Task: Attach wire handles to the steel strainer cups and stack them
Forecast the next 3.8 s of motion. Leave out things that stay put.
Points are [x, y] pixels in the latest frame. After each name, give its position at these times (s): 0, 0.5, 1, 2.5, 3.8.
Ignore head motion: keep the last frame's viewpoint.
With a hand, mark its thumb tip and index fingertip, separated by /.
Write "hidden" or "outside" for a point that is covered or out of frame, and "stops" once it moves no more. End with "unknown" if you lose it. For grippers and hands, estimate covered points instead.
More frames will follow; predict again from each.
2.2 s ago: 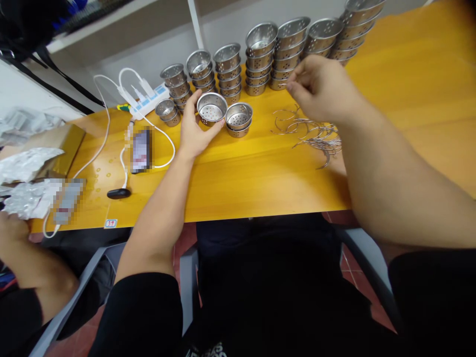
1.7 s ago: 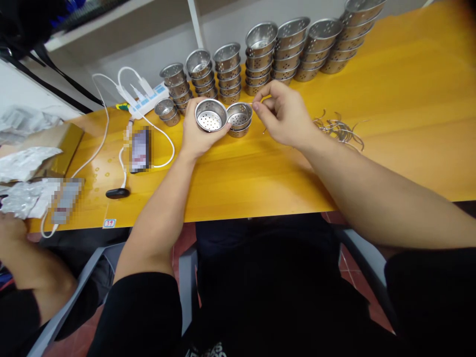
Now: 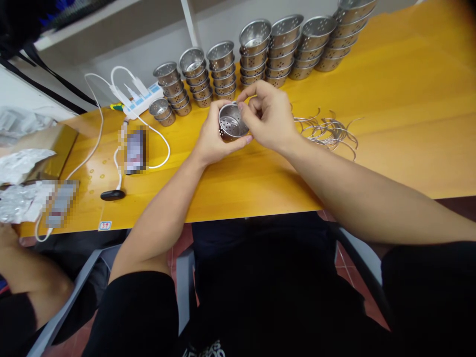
perforated steel strainer cup: [233, 121] [219, 120] [222, 121] [220, 118] [233, 108]
curved wire handle: [237, 107] [227, 119] [229, 124] [227, 119] hidden
left hand: [247, 143]/[232, 103] [228, 137]/[225, 108] [238, 137]/[227, 108] [233, 134]/[218, 99] [236, 125]/[226, 102]
right hand: [221, 108]/[237, 109] [227, 134]/[231, 121] [229, 142]/[237, 127] [227, 137]/[226, 123] [231, 127]/[237, 113]

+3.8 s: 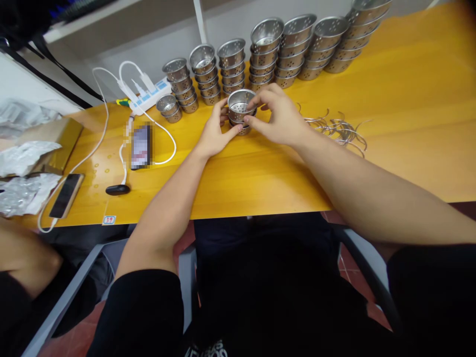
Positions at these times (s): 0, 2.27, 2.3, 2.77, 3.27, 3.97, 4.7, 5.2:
perforated steel strainer cup: [168, 106] [169, 106] [169, 106] [175, 109] [173, 108] [170, 105] [207, 108] [204, 105]
perforated steel strainer cup: [173, 117] hidden hidden [185, 119] [184, 120] stops
right hand: [238, 125]/[244, 111] [237, 129]/[240, 97] [237, 129]/[240, 98] [238, 127]/[239, 98] [237, 129]/[239, 98] [249, 116]/[255, 86] [295, 127]/[292, 121] [299, 117]/[297, 118]

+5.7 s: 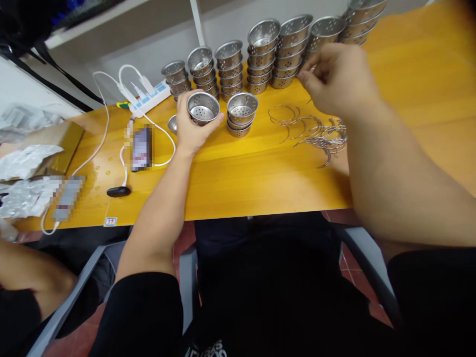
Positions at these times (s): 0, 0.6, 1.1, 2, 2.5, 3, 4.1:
perforated steel strainer cup: [203, 109] [223, 111] [239, 121] [234, 121] [233, 122] [233, 117] [231, 118]
curved wire handle: [300, 75] [264, 85] [249, 107] [245, 114] [240, 126] [237, 122] [239, 121]
left hand: [219, 121]/[200, 94] [234, 129]/[216, 91] [248, 148]/[233, 104] [245, 141]/[236, 106] [248, 142]/[235, 105] [247, 131]/[236, 101] [243, 136]/[236, 109]
right hand: [301, 81]/[302, 83] [257, 85]/[269, 89] [236, 113]/[254, 111] [235, 120]/[246, 112] [236, 136]/[249, 123] [230, 135]/[245, 118] [237, 137]/[243, 120]

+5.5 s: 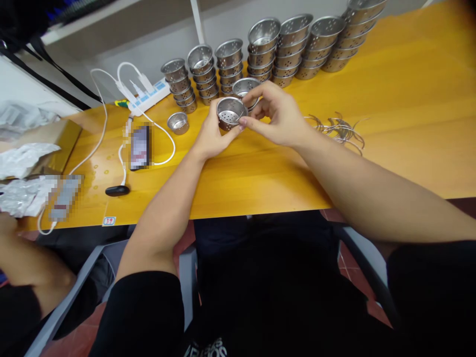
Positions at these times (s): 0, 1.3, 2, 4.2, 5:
perforated steel strainer cup: [231, 113] [257, 69] [251, 80] stops
perforated steel strainer cup: [178, 123] [178, 123] [178, 123] [220, 113] [219, 112]
curved wire handle: hidden hidden hidden [300, 99] [277, 85]
left hand: [242, 131]/[232, 100] [241, 131]/[225, 89] [248, 140]/[243, 107] [238, 127]/[219, 99] [240, 123]/[218, 95]
right hand: [235, 133]/[240, 111] [250, 95]/[260, 83] [249, 91]/[257, 73] [307, 99]/[295, 100] [264, 85]/[276, 90]

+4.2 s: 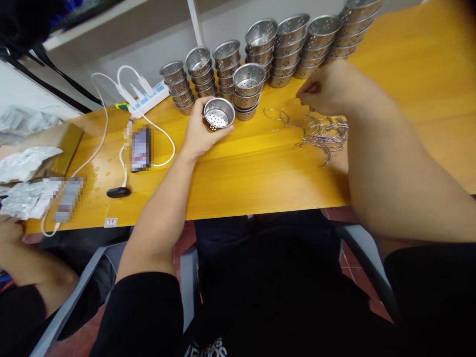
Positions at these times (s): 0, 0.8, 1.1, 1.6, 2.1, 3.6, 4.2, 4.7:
perforated steel strainer cup: [219, 114] [218, 112] [224, 114] [226, 117] [228, 118] [238, 124] stops
curved wire handle: [299, 98] [276, 84] [255, 97] [250, 101] [251, 100] [246, 111] [241, 121] [240, 123]
left hand: [238, 127]/[218, 100] [239, 123]/[217, 96] [243, 125]/[222, 99] [246, 131]/[227, 102] [240, 137]/[226, 106] [248, 143]/[237, 108] [242, 146]/[239, 114] [247, 143]/[239, 113]
right hand: [306, 98]/[294, 99] [262, 85]/[274, 90] [246, 98]/[255, 103] [242, 106]/[245, 105] [241, 109]/[256, 108] [231, 118]/[246, 114] [242, 132]/[251, 121] [233, 135]/[248, 124]

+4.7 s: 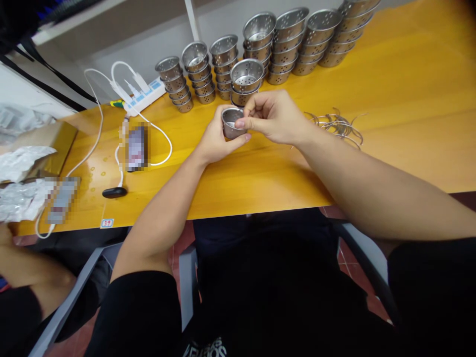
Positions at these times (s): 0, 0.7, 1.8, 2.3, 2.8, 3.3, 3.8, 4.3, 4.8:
perforated steel strainer cup: [241, 97] [241, 97] [241, 97] [241, 97] [241, 97] [226, 105] [195, 114] [172, 117] [172, 117]
perforated steel strainer cup: [247, 75] [247, 75] [247, 75] [247, 75] [247, 75] [227, 93] [192, 105] [167, 108] [167, 108]
perforated steel strainer cup: [234, 123] [229, 118] [263, 63] [257, 64] [253, 64] [231, 74] [191, 87] [161, 93] [161, 93]
short stack of steel strainer cups: [244, 111] [244, 111] [244, 111] [244, 111] [244, 111] [225, 118] [196, 125] [177, 128] [177, 128]
left hand: [245, 141]/[236, 111] [241, 134]/[230, 99] [241, 132]/[222, 91] [235, 128]/[221, 98] [235, 129]/[224, 101] [249, 156]/[239, 153] [252, 176]/[241, 170] stops
right hand: [230, 134]/[246, 122] [238, 130]/[232, 125] [254, 98]/[262, 45] unknown

